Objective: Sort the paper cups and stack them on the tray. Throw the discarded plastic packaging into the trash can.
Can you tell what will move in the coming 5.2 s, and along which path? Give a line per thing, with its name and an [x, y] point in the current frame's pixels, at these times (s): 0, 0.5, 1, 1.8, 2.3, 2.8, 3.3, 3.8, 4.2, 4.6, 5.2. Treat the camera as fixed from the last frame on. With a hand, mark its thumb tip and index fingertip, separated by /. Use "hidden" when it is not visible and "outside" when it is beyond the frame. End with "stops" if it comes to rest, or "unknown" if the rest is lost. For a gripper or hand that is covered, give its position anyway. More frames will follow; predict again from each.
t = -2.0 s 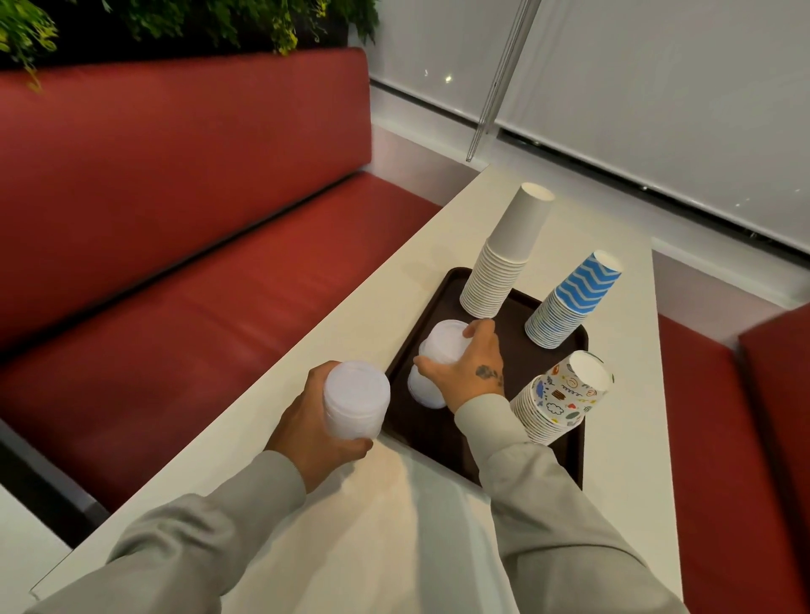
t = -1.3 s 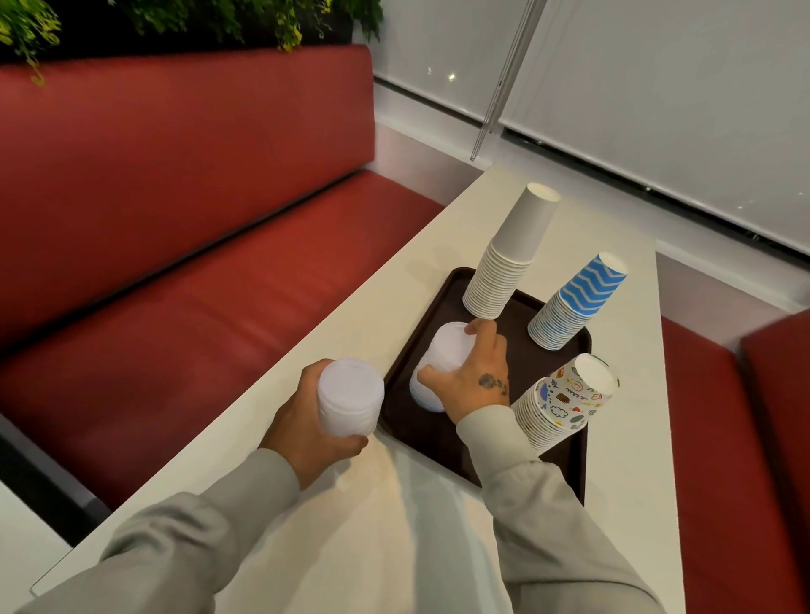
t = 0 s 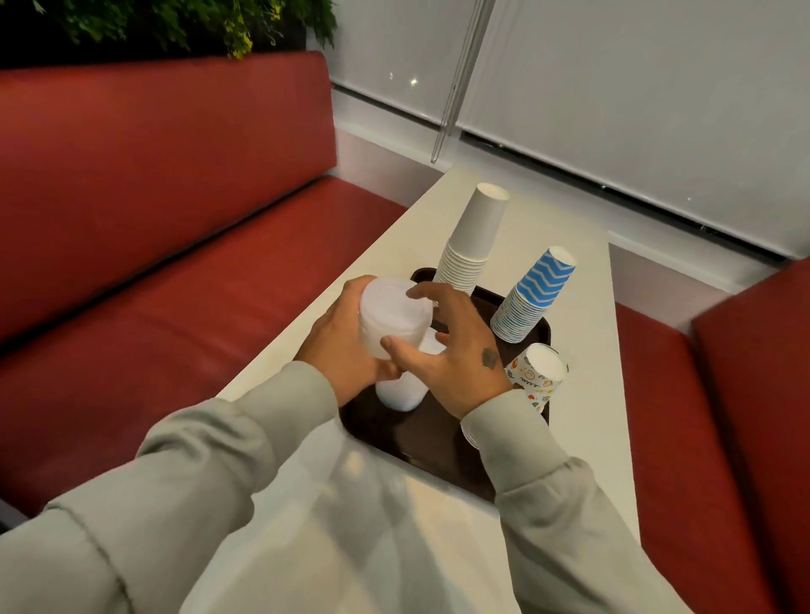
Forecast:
short stack of translucent plastic cups: [394, 317] [431, 320] [422, 322] [419, 321] [427, 314] stops
clear plastic wrapper: hidden hidden hidden hidden hidden outside outside outside outside outside [106, 584]
left hand: [407, 364]/[383, 279] [443, 357]/[424, 286] [438, 368]/[415, 291] [432, 365]/[407, 292] [306, 406]/[292, 334] outside outside outside outside outside outside
right hand: [385, 339]/[407, 293] [425, 335]/[442, 307] [413, 329]/[436, 307] [405, 332]/[430, 307] [337, 370]/[358, 329] outside outside outside outside outside outside

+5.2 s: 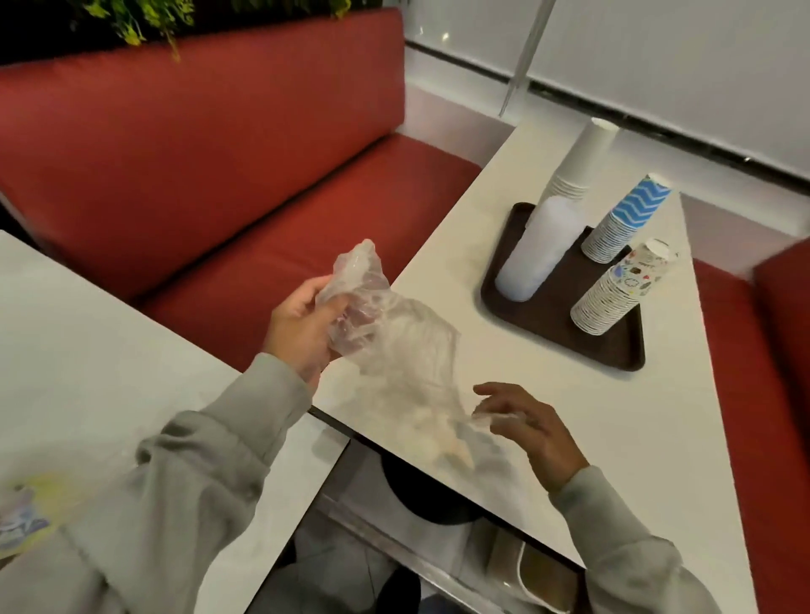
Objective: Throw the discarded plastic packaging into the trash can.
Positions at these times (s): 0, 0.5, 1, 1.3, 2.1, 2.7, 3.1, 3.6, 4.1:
clear plastic wrapper: [405, 354] [417, 361] [422, 368] [443, 354] [409, 376] [424, 395] [421, 410] [409, 404] [400, 397]
left hand: [348, 300]/[356, 285] [373, 297]/[377, 288] [370, 293]/[365, 284] [434, 288]/[425, 273] [425, 313]/[413, 299] [431, 331]/[428, 317] [411, 355]/[420, 346] [408, 370]/[408, 348] [376, 367]/[389, 356]
right hand: [490, 425]/[477, 418] [440, 358]/[443, 354] [490, 370]/[490, 345] [447, 310]/[442, 299] [434, 329]/[441, 313] [436, 341]/[437, 332] [449, 369]/[449, 358] [419, 374]/[442, 348] [425, 387]/[420, 368]

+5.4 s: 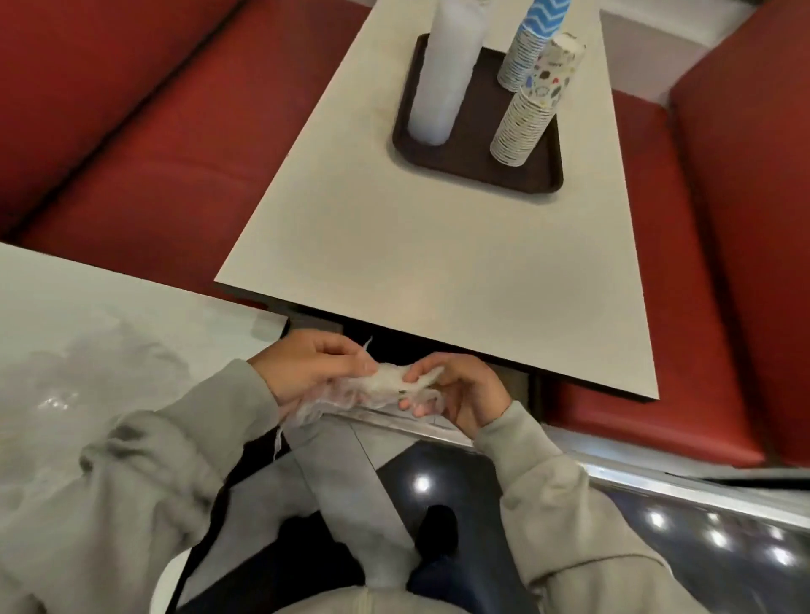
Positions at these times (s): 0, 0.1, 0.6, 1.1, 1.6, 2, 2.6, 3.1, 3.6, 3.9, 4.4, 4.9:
clear plastic wrapper: [380, 386] [419, 410] [557, 428] [521, 394] [502, 393] hidden hidden hidden hidden hidden hidden hidden
clear plastic wrapper: hidden hidden hidden hidden hidden hidden [95, 403] [95, 403] [115, 363] [157, 309] [296, 228] [326, 276]
left hand: [380, 374]/[377, 369] [396, 410]/[403, 397] [535, 422]/[535, 411] [508, 412]/[499, 400] [468, 412]/[473, 403] [475, 420]/[482, 413] [242, 498]/[252, 482] [57, 467]/[48, 424] outside/[7, 395] [30, 352]/[38, 340] [207, 194]/[213, 237] [236, 150]/[232, 198]
right hand: [427, 382]/[407, 384] [445, 399]/[435, 410] [576, 438]/[582, 425] [536, 414]/[533, 405] [504, 412]/[500, 395] [507, 420]/[495, 411] [321, 443]/[303, 437] [156, 421]/[126, 403] [229, 351]/[200, 335] [298, 297]/[291, 284] [302, 263]/[318, 218] [349, 278]/[356, 301]

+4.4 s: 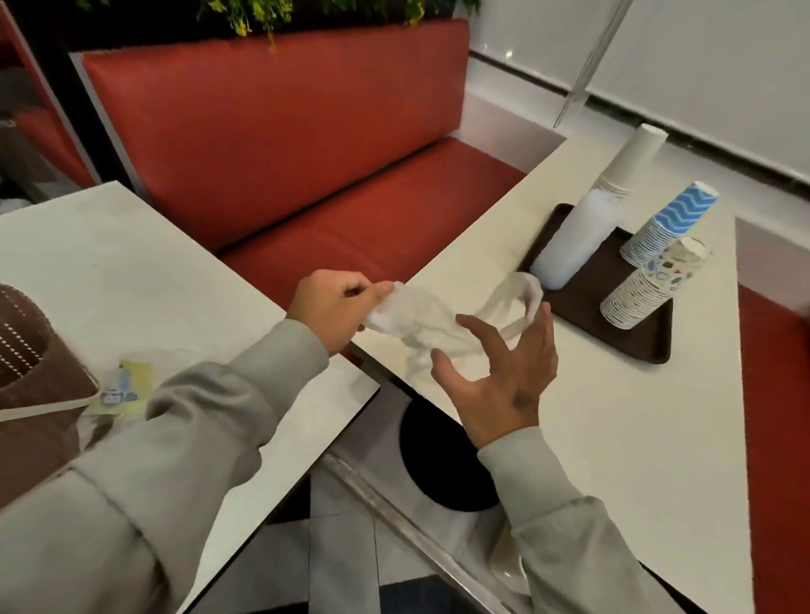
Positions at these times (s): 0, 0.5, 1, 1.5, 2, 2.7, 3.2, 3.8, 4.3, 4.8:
clear plastic wrapper: [437, 323] [444, 366] [457, 421] [441, 400] [442, 396] [495, 369] [451, 371] [459, 413] [463, 500] [548, 585]
left hand: [390, 282]/[380, 310] [422, 262]/[405, 290] [396, 382]/[460, 332] [418, 366]/[434, 358] [415, 378]/[435, 385] [483, 364]/[468, 415] [466, 330]/[476, 358] [468, 405]/[465, 395] [460, 494]/[452, 474] [489, 554]/[490, 547]
right hand: [435, 350]/[456, 322] [461, 374]/[459, 394] [457, 410]/[453, 414] [430, 417]/[431, 422] [435, 421]/[467, 350] [514, 383]/[512, 362] [452, 387]/[463, 379] [466, 419]/[474, 419] [477, 507]/[487, 492] [554, 598]/[570, 598]

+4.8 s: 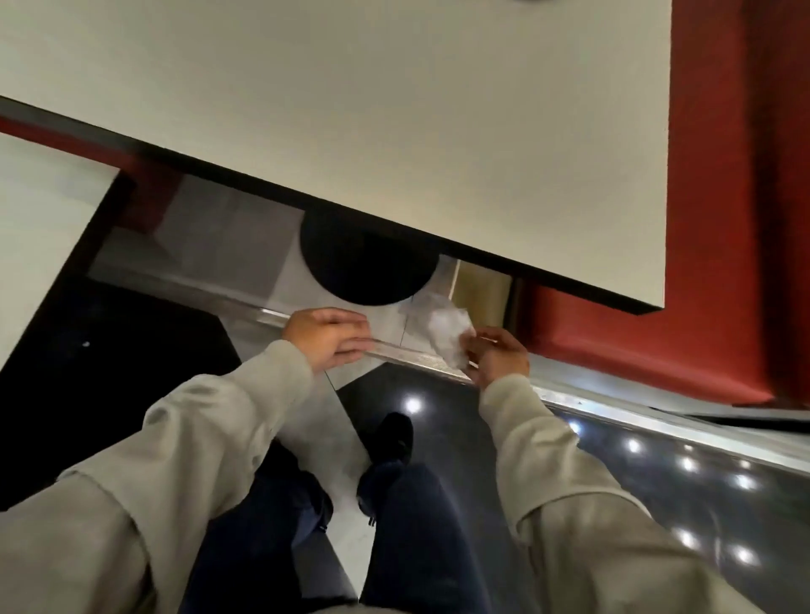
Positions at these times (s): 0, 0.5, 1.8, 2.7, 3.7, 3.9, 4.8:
clear plastic wrapper: [449, 333] [471, 318] hidden hidden hidden hidden hidden
left hand: [367, 329]/[368, 322] [337, 333]/[341, 327] outside outside unknown
right hand: [457, 342]/[472, 335] [476, 324]/[478, 314] outside outside outside outside outside

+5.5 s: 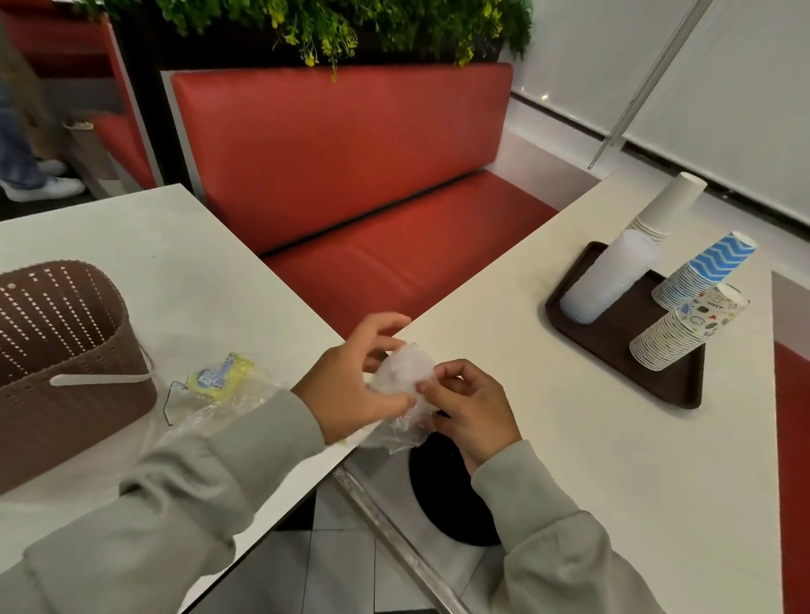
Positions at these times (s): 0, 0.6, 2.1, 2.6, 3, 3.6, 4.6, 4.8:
clear plastic bag with printed label: [402, 395] [383, 420] [413, 410] [411, 393] [424, 364] [415, 399] [577, 613] outside
left hand: [414, 394]/[413, 331] [411, 403]/[405, 376] [424, 375]/[432, 353] [408, 383]/[418, 333] [412, 373]/[428, 342] [409, 410]/[415, 370] [494, 560]/[494, 548] [476, 552]/[475, 543]
right hand: [412, 388]/[428, 383] [405, 395]/[421, 390] [434, 361]/[432, 348] [446, 356]/[458, 332] [443, 370]/[453, 350] [438, 407]/[447, 403] outside outside/[576, 611]

